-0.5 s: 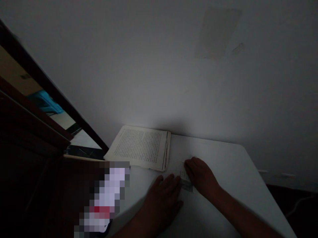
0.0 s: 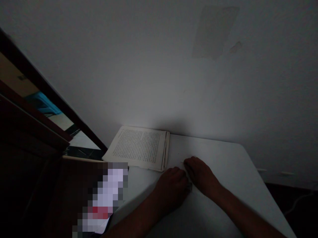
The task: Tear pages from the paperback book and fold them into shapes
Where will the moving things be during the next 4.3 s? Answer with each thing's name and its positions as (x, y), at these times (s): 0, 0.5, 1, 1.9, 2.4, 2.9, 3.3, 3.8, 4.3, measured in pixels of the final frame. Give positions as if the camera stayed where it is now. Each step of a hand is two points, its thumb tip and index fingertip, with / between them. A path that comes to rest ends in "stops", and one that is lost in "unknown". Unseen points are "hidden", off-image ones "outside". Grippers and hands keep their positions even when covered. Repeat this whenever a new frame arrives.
folded printed book page: (189, 181) (196, 177) (194, 167) (194, 179) (194, 182) (193, 183) (193, 187) (196, 185) (200, 186)
left hand: (188, 189)/(186, 186) (193, 182)/(195, 178) (191, 162)/(190, 169) (193, 171)/(193, 171) (196, 173)/(197, 172) (194, 171)/(194, 172) (197, 175)/(194, 175) (194, 174)/(192, 173) (192, 171)/(191, 173)
right hand: (187, 166)/(184, 166) (194, 165)/(188, 165) (203, 164)/(200, 165) (198, 170)/(200, 177) (197, 172)/(198, 179) (196, 172)/(194, 173) (197, 173)/(195, 175) (200, 171)/(198, 172) (201, 171)/(200, 172)

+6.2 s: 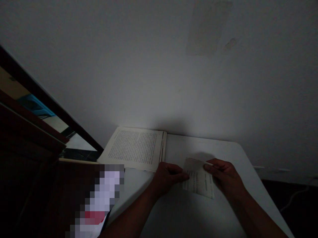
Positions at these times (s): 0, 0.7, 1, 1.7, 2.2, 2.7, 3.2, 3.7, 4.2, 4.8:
folded printed book page: (198, 178) (200, 174) (201, 174) (194, 178) (191, 188) (190, 188) (190, 183) (191, 189) (190, 194) (186, 182)
left hand: (190, 178)/(184, 182) (190, 179)/(188, 184) (190, 181)/(188, 185) (189, 174)/(186, 177) (190, 178)/(190, 177) (187, 174)/(186, 174) (178, 168)/(176, 171) (190, 179)/(190, 175) (188, 175)/(188, 179) (181, 164)/(181, 169)
right hand: (205, 167)/(202, 167) (207, 165)/(205, 161) (207, 164)/(205, 161) (202, 169)/(201, 170) (193, 179)/(189, 180) (193, 178)/(189, 177) (197, 175)/(194, 176) (192, 180)/(190, 182) (194, 176)/(193, 179) (194, 176)/(195, 183)

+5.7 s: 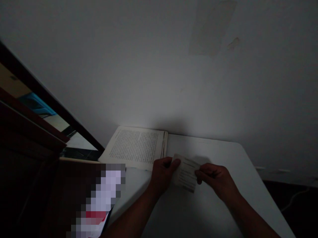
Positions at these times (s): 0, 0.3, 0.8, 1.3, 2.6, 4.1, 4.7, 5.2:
folded printed book page: (185, 173) (185, 173) (184, 170) (185, 168) (193, 167) (190, 170) (191, 175) (191, 176)
left hand: (179, 160)/(179, 169) (182, 164)/(182, 166) (180, 161)/(180, 165) (180, 164)/(180, 165) (185, 185)/(193, 179) (183, 179)/(183, 178) (179, 172)/(178, 175) (179, 170)/(179, 170)
right hand: (196, 173)/(199, 177) (196, 174)/(196, 177) (194, 178)/(197, 182) (201, 170)/(203, 168) (204, 168)/(204, 168) (204, 181)/(199, 176) (202, 174)/(201, 175) (200, 169)/(200, 173)

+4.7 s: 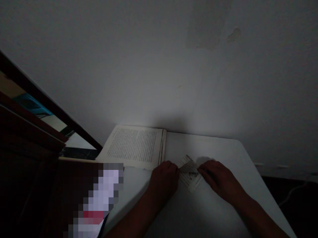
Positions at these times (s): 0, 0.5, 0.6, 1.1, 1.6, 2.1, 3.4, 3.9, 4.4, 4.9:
folded printed book page: (190, 173) (189, 175) (190, 176) (190, 168) (190, 167) (191, 166) (191, 167) (191, 168) (191, 169) (193, 171)
left hand: (177, 171)/(176, 174) (178, 168)/(177, 168) (177, 168)/(177, 168) (188, 185)/(194, 174) (190, 191)/(194, 175) (189, 191)/(193, 174) (190, 190)/(193, 175) (189, 188)/(192, 178) (190, 185)/(191, 173) (190, 184)/(191, 173)
right hand: (201, 172)/(200, 173) (199, 167)/(199, 171) (199, 167)/(199, 171) (200, 168)/(200, 172) (201, 169)/(200, 173) (201, 168)/(201, 174) (200, 168)/(201, 173) (200, 168)/(201, 174) (201, 168)/(201, 174) (206, 163)/(206, 173)

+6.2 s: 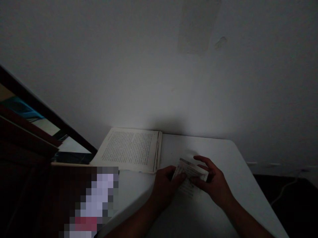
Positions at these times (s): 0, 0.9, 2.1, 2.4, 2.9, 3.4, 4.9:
folded printed book page: (190, 177) (191, 179) (191, 173) (192, 175) (193, 175) (196, 173) (190, 173)
left hand: (185, 174)/(185, 176) (189, 181)/(188, 174) (185, 178)/(183, 171) (187, 179)/(185, 171) (189, 181)/(183, 168) (185, 176)/(178, 167) (187, 178)/(185, 169)
right hand: (192, 178)/(195, 158) (190, 178)/(194, 163) (192, 175)/(198, 165) (190, 177)/(197, 166) (191, 178)/(198, 168) (194, 174)/(200, 166) (190, 176)/(197, 166)

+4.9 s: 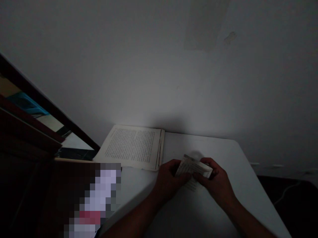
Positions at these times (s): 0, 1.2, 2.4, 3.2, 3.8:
folded printed book page: (193, 172) (190, 171) (187, 173) stops
right hand: (194, 174)/(200, 164) (193, 173)/(199, 163) (196, 174)/(201, 175) (197, 176)/(196, 171) (200, 178)/(199, 176)

